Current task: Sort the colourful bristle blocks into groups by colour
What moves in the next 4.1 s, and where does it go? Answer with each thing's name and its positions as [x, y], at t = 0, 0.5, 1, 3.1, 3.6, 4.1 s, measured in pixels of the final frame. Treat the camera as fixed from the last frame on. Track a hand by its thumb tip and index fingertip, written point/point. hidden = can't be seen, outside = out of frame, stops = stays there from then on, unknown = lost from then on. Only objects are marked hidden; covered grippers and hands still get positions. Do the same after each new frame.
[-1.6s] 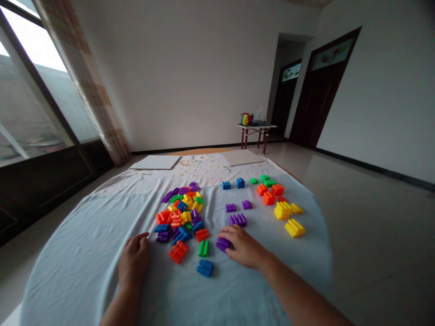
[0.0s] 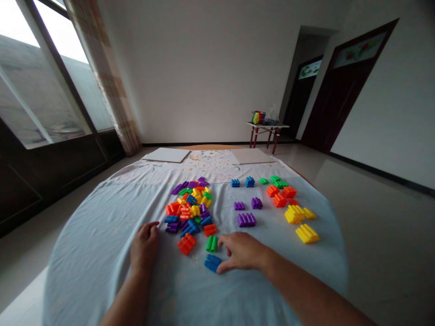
blue bristle block: [213, 263] [204, 240] hidden hidden hidden [200, 254]
orange bristle block: [187, 244] [187, 244] [186, 252] [267, 197] [289, 184] [289, 189]
right hand: [219, 277]/[218, 250] [199, 246]/[199, 235] [187, 257]/[179, 248] [276, 205]/[267, 190] [292, 188]/[285, 182] [291, 182]/[281, 174]

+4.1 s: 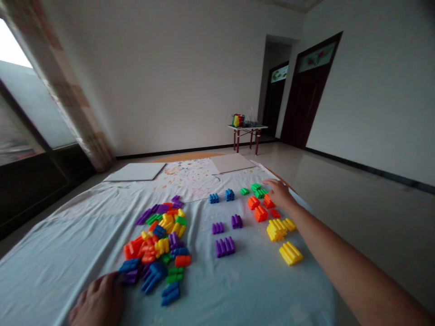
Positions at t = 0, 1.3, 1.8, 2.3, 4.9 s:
yellow bristle block: [162, 246] [162, 246] [159, 253] [196, 264] [288, 220]
left hand: [118, 282]/[118, 278] [117, 288]/[125, 275] stops
right hand: [271, 193]/[260, 185] [174, 301]/[162, 289] [158, 265]/[149, 252] [182, 286]/[192, 268] [292, 226]/[287, 216]

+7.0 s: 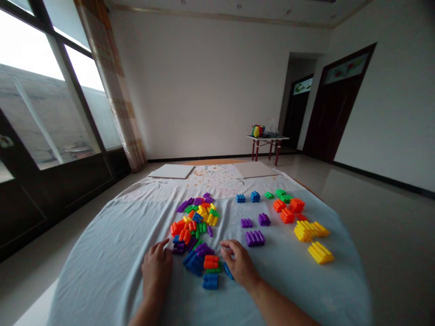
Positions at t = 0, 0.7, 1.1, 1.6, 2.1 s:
left hand: [166, 247]/[168, 241] [206, 225]/[205, 218] [208, 243]/[210, 243] [171, 236]/[172, 234] [173, 239]/[177, 239]
right hand: [223, 249]/[219, 245] [224, 245]/[220, 243] [225, 246]/[220, 244] [225, 248]/[220, 244] [216, 228]/[212, 221]

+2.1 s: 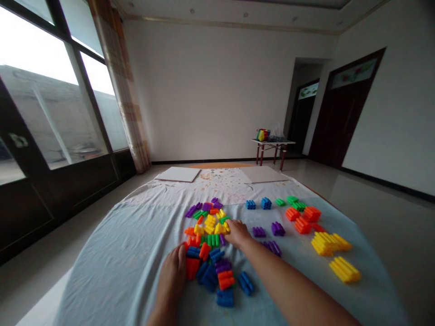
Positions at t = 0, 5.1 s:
yellow bristle block: [226, 226] [323, 234]
right hand: [227, 235]/[223, 227] [312, 230]/[306, 218]

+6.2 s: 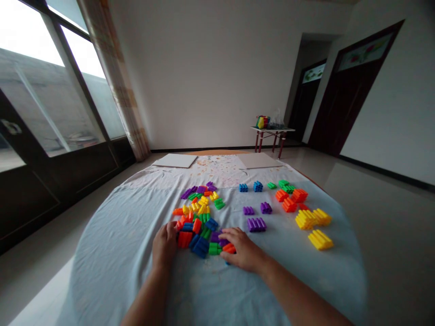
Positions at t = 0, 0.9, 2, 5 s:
orange bristle block: [185, 239] [198, 232] [193, 260] [280, 186]
left hand: [172, 223]/[179, 225] [205, 233]/[201, 226] [162, 226]/[171, 227] unknown
right hand: [223, 256]/[219, 239] [222, 252]/[220, 236] [192, 273]/[187, 258] [275, 192]/[267, 182]

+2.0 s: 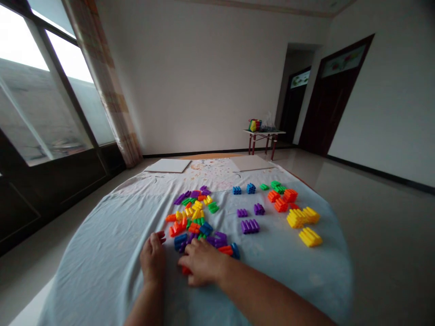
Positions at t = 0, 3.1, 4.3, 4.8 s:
orange bristle block: [186, 269] [270, 190] stops
large blue bristle block: [199, 250] [199, 250] [201, 269] [238, 252]
right hand: [184, 282]/[180, 267] [265, 194]/[258, 184] [203, 282]/[196, 262] [242, 265]/[234, 242]

